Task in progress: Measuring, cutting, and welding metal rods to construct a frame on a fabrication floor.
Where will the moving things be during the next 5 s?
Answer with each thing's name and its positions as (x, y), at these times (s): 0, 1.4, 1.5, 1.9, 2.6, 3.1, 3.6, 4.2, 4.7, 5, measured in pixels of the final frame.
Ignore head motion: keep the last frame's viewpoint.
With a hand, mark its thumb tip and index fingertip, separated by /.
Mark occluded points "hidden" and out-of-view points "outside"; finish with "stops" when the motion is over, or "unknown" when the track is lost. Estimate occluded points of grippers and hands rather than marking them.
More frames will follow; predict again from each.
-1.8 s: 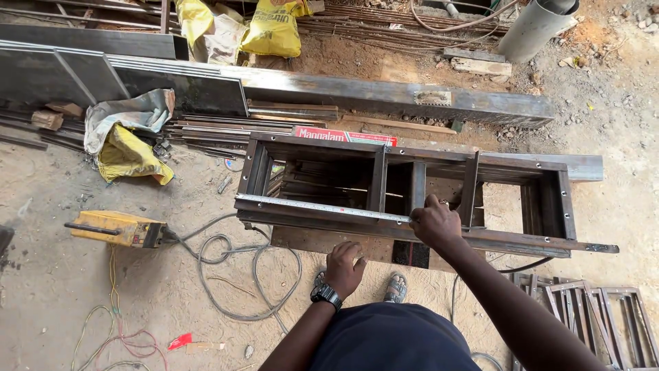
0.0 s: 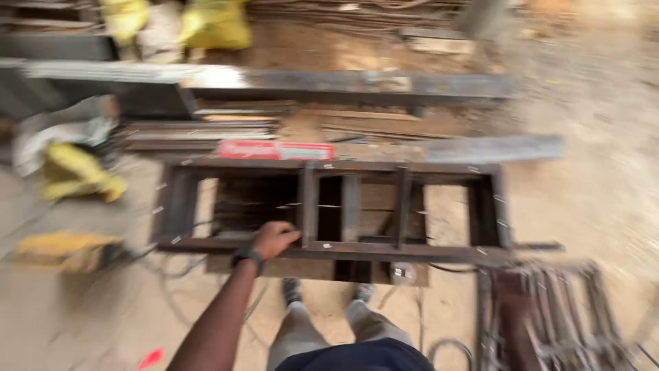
welding electrode holder with rod: hidden hidden outside (421, 355) (369, 329) (370, 331) (381, 323) stops
left hand: (298, 234)/(295, 235) (307, 189)/(303, 207) (303, 190)/(303, 205) (297, 193)/(301, 213) (283, 199)/(297, 204) (288, 196)/(297, 208) (285, 197)/(292, 202) (272, 197)/(281, 194) (273, 196)/(282, 199) (272, 195)/(281, 202)

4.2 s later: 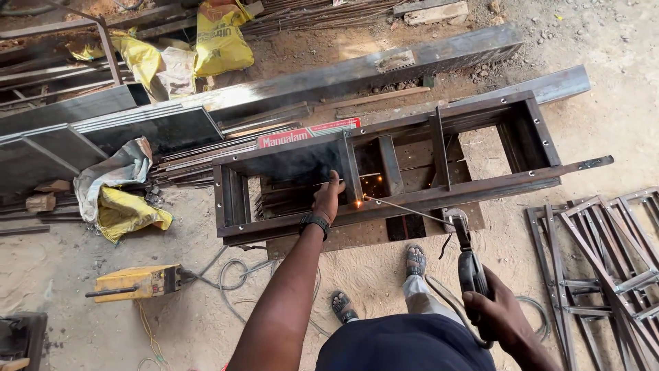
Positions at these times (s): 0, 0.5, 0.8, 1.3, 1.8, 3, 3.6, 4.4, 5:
welding electrode holder with rod: (471, 270) (470, 266) (472, 263) (469, 257) (473, 253) (464, 255) (467, 250) (462, 255) (462, 256)
right hand: (466, 290)/(473, 273) (467, 287)/(468, 281) (473, 283)/(468, 281) (471, 277)/(467, 278) (471, 275)/(468, 272) (461, 275)/(460, 268) (459, 271)/(467, 255) (457, 280)/(460, 257) (454, 277)/(462, 254)

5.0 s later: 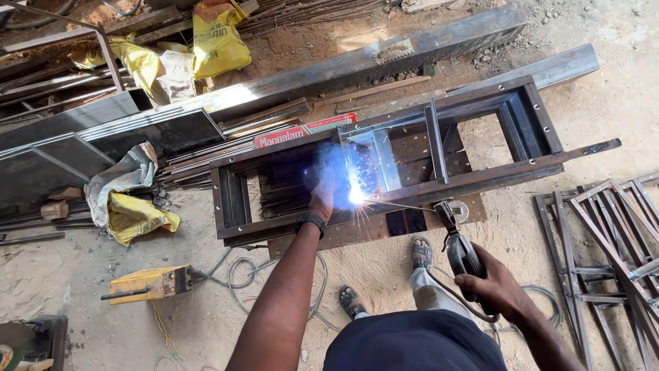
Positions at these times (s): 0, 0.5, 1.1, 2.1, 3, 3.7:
welding electrode holder with rod: (462, 256) (467, 246) outside (563, 141) (568, 178) (568, 178)
short rusty metal bar: (437, 141) (437, 141) (437, 141) (464, 136) (453, 155) (448, 158)
left hand: (332, 176)/(332, 171) (337, 165)/(340, 170) (341, 167)/(350, 176) (452, 171)/(424, 162) (458, 180)/(445, 182) (455, 182)/(439, 191)
right hand: (457, 275)/(465, 250) (458, 280)/(479, 238) outside (564, 150)/(570, 139) (581, 309)/(592, 303) (558, 311)/(567, 309)

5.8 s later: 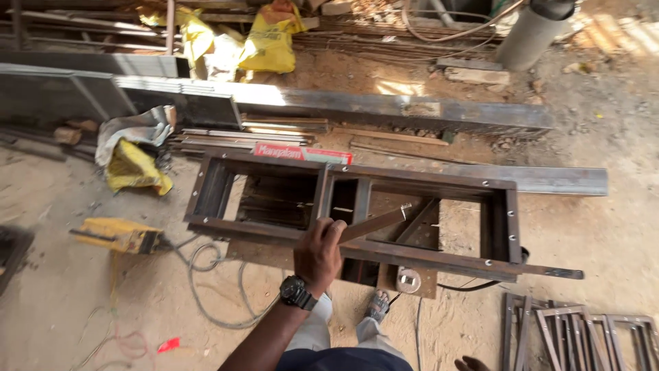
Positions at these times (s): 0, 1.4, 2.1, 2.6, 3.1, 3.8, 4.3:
short rusty metal bar: (369, 226) outside outside outside outside outside outside
left hand: (335, 233)/(342, 222) outside unknown

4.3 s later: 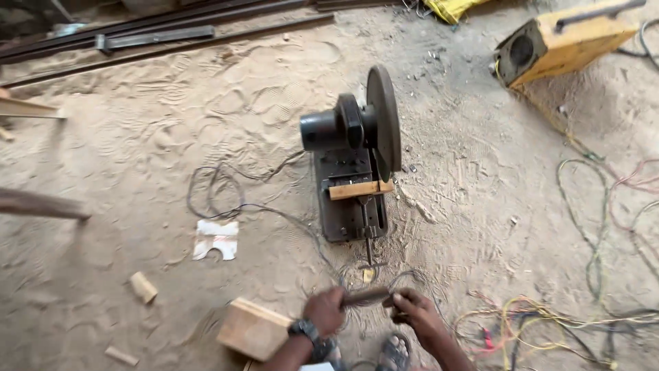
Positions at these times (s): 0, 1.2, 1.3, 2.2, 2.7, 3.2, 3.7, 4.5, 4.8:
short rusty metal bar: (362, 297) (387, 233) (390, 234) (412, 259) (400, 262) (373, 208) (365, 201) (391, 217) (392, 215)
saw vise screw with handle: (369, 247) (377, 252) (378, 255) (383, 248) (379, 243) (378, 252) (382, 244) (377, 255) (379, 253)
left hand: (340, 307)/(341, 300) (378, 243)/(370, 236) (382, 243)/(374, 237) (404, 269)/(396, 272) (394, 272)/(383, 272) (368, 223)/(361, 227) (364, 216)/(356, 220) (377, 232)/(377, 227) (376, 232)/(377, 227)
right hand: (397, 296)/(393, 295) (368, 265)/(373, 263) (369, 267)/(373, 266) (383, 266)/(381, 264) (386, 267)/(387, 275) (379, 255)/(395, 236) (376, 244)/(390, 231) (369, 275)/(381, 275) (377, 257)/(387, 253)

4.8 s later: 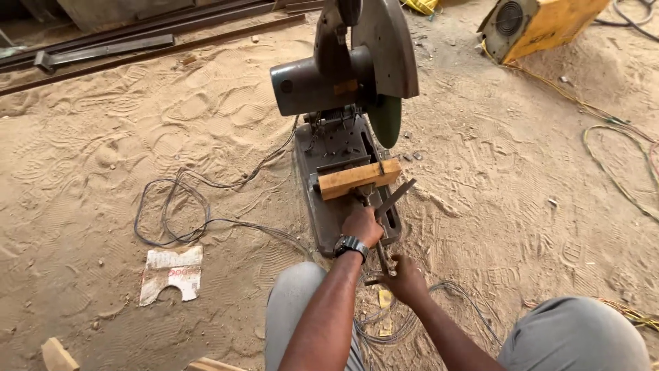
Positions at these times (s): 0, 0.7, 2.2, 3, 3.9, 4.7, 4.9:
short rusty metal bar: (393, 199) (359, 162) (321, 180) (243, 184) (349, 176) (372, 165) (368, 165)
wooden block: (359, 178) (356, 172) (269, 269) stops
saw vise screw with handle: (382, 258) (378, 244) (388, 268) stops
chop saw with green disc: (347, 95) (347, 95) (347, 95) (347, 95) (347, 95) (346, 71) (344, 74)
small dark metal offcut: hidden hidden (349, 160) (318, 173) hidden hidden hidden
left hand: (375, 223)/(376, 218) (351, 186)/(343, 183) (323, 183)/(312, 183) (262, 184)/(278, 193) (342, 200)/(333, 190) (356, 173)/(356, 157) (353, 175)/(347, 163)
right hand: (381, 264)/(393, 260) (374, 261)/(379, 263) (390, 155)/(391, 161) (321, 163)/(330, 164) (426, 176)/(433, 168) outside outside

